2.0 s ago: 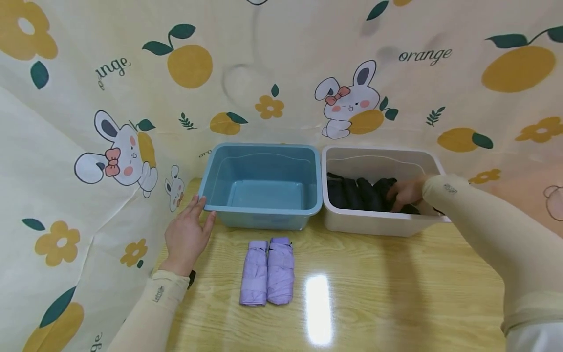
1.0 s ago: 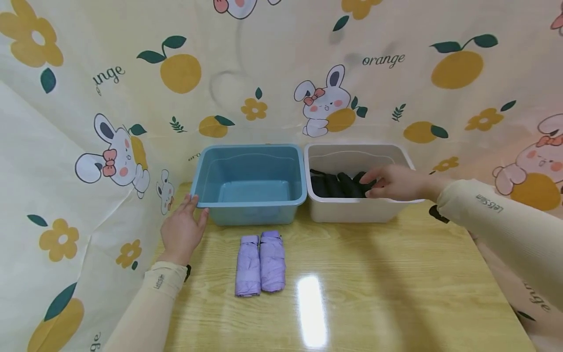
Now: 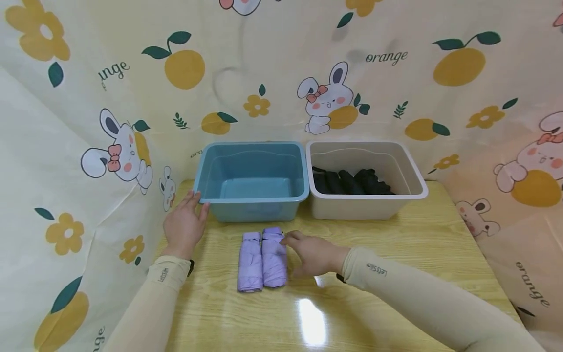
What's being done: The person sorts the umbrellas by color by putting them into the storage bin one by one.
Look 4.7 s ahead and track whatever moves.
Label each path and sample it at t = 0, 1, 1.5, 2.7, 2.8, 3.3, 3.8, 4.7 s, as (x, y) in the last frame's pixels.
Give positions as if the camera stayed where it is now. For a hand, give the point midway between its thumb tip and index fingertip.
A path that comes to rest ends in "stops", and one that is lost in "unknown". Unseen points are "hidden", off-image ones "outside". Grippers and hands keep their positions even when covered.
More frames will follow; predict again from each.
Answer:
folded purple umbrella: (274, 258) (272, 256) (273, 256) (290, 253) (294, 242) (294, 177) (288, 157) (277, 168)
right hand: (292, 258) (272, 273) (274, 274) (294, 277) (297, 265) (295, 199) (288, 174) (275, 178)

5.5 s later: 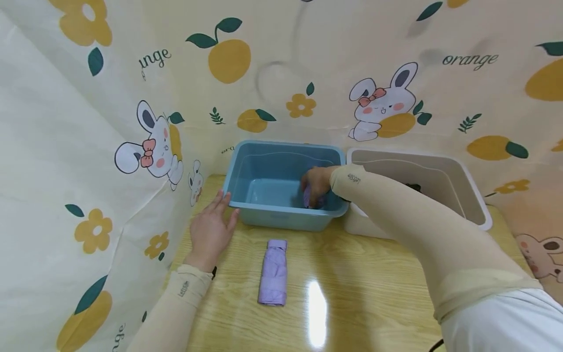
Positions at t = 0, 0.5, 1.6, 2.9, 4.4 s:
right hand: (311, 198) (300, 200) (307, 207) (300, 272) (271, 291)

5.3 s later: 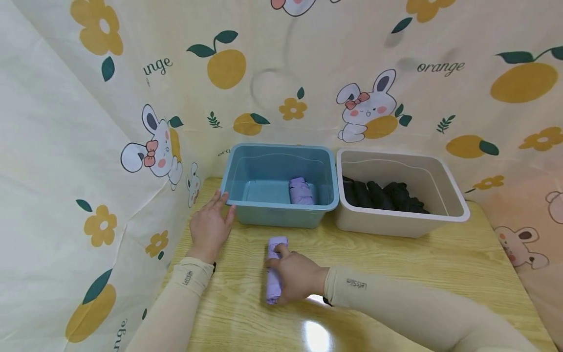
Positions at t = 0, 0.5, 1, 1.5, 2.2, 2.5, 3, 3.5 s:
folded purple umbrella: (276, 270) (301, 254) (309, 207) (309, 184) (291, 173) (286, 175) (280, 184) (277, 192)
right hand: (275, 283) (301, 272) (309, 224) (308, 196) (292, 180) (287, 180) (282, 187) (280, 195)

